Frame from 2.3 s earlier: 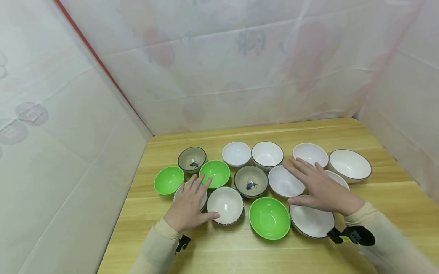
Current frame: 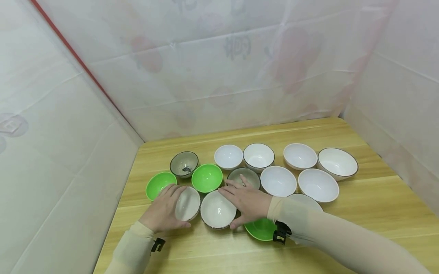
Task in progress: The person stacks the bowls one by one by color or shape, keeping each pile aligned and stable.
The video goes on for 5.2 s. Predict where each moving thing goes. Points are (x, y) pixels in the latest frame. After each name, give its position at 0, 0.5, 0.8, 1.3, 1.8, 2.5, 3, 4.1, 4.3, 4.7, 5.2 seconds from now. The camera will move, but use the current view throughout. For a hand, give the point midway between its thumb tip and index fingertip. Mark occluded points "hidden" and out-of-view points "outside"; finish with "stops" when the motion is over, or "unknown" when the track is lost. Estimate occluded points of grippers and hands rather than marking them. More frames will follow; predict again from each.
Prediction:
white ceramic bowl with patterned outside: (183, 203) (182, 208) (183, 208) (193, 205) (201, 209) (207, 210) stops
white ceramic bowl with patterned outside: (219, 209) (219, 210) (219, 210) (218, 209) (213, 212) stops
left hand: (190, 208) (187, 213) (186, 214) (196, 213) (204, 217) (210, 219) (214, 219) (209, 216) (209, 216) unknown

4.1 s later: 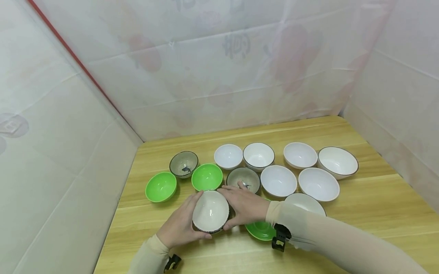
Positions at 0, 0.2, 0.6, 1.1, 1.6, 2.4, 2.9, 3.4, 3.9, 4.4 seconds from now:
white ceramic bowl with patterned outside: (211, 211) (211, 211) (210, 211) (210, 208) (216, 204) stops
right hand: (221, 212) (221, 212) (222, 211) (232, 199) (239, 195) (252, 197) (267, 201) (267, 206) stops

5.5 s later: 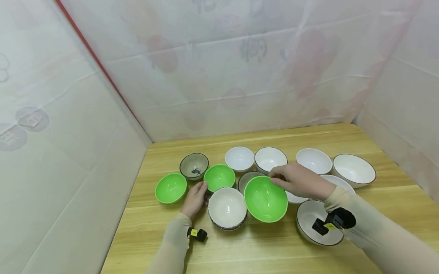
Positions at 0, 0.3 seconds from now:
green plastic bowl: (265, 199) (257, 191)
right hand: (275, 184) (269, 178)

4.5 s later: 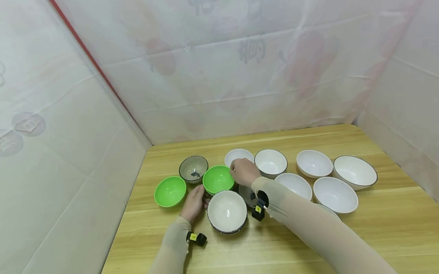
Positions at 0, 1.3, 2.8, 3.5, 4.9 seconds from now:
green plastic bowl: (170, 192) (170, 192) (173, 191) (169, 192) (203, 175)
left hand: (208, 190) (193, 184) (173, 194) (169, 193) (205, 175)
right hand: (233, 172) (236, 188) stops

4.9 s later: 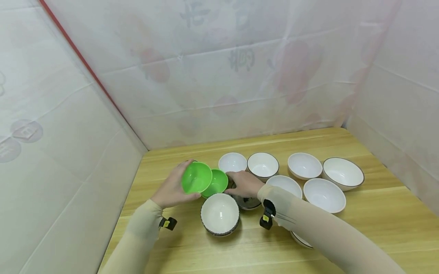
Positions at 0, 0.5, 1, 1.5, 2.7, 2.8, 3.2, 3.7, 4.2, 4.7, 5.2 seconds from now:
green plastic bowl: (197, 178) (208, 176) (214, 178) (214, 180) stops
left hand: (199, 178) (210, 176) (217, 178) (218, 179) (202, 171) (193, 169) (173, 169) (177, 173) stops
right hand: (227, 189) (226, 189) (227, 188) (226, 188) (240, 175) (248, 173) (271, 186) (265, 195) stops

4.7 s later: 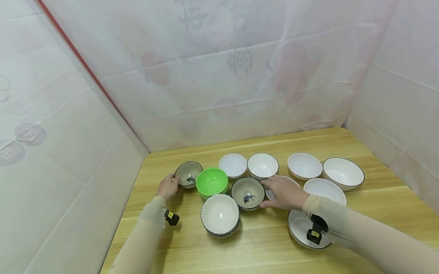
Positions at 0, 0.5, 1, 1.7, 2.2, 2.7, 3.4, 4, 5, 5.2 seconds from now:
gray-brown bowl with fish motif: (189, 174) (189, 174) (189, 174) (184, 175) (179, 168) (191, 165) (222, 170) (234, 175) (246, 182) (247, 183)
left hand: (179, 177) (179, 177) (179, 179) (174, 179) (169, 174) (181, 163) (212, 163) (227, 167) (239, 173) (240, 175)
right hand: (264, 196) (264, 196) (264, 196) (264, 196) (264, 197) (264, 196) (263, 193) (261, 192) (258, 186) (259, 188)

